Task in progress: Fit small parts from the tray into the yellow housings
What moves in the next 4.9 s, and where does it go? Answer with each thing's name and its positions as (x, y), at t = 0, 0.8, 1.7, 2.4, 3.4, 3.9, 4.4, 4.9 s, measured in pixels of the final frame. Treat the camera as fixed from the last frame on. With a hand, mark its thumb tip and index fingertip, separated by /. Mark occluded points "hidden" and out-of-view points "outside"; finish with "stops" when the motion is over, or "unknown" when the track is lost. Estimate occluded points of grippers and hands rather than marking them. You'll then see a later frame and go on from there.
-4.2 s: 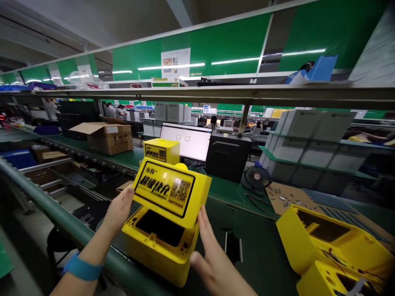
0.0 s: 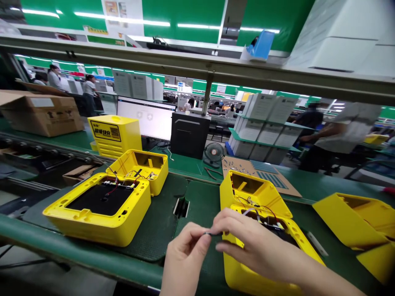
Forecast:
small blue circuit board: (211, 233) (218, 258) (208, 255) (208, 273) hidden hidden (161, 234) (149, 232)
black and red pliers: (212, 173) (212, 173) (212, 173) (212, 173) (212, 173) (208, 170) (188, 169) (176, 230)
left hand: (211, 238)/(213, 240) (213, 259)/(215, 265) (208, 254)/(212, 266) (204, 277)/(206, 287) (177, 217)/(176, 224) unknown
right hand: (223, 250)/(216, 239) (220, 262)/(220, 261) (215, 257)/(209, 254) (213, 272)/(217, 282) (203, 173)/(208, 169) (206, 172)/(211, 170) (184, 168)/(184, 174) (173, 237)/(173, 237)

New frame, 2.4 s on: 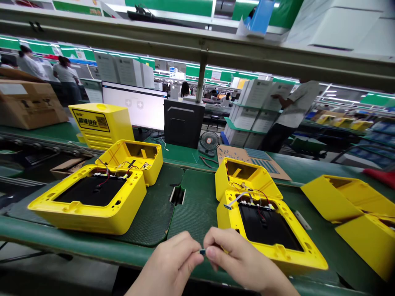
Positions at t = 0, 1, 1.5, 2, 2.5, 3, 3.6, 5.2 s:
small blue circuit board: (202, 252) hidden hidden (157, 220) (144, 220) (145, 220) (147, 220) hidden
black and red pliers: (206, 163) (206, 163) (203, 159) (183, 158) (173, 216) (172, 218) (172, 218) hidden
left hand: (199, 255)/(200, 264) (173, 204)/(172, 211) unknown
right hand: (207, 250)/(211, 259) (198, 161)/(203, 158) (201, 160)/(206, 159) (178, 156)/(178, 163) (168, 222)/(168, 222) (168, 223)/(169, 226) (169, 222)/(176, 231) unknown

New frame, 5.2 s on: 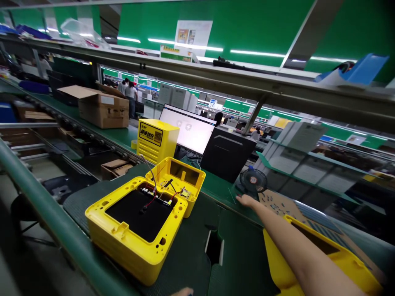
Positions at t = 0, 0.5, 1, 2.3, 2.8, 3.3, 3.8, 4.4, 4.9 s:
small blue circuit board: hidden hidden (171, 283) hidden (128, 193) stops

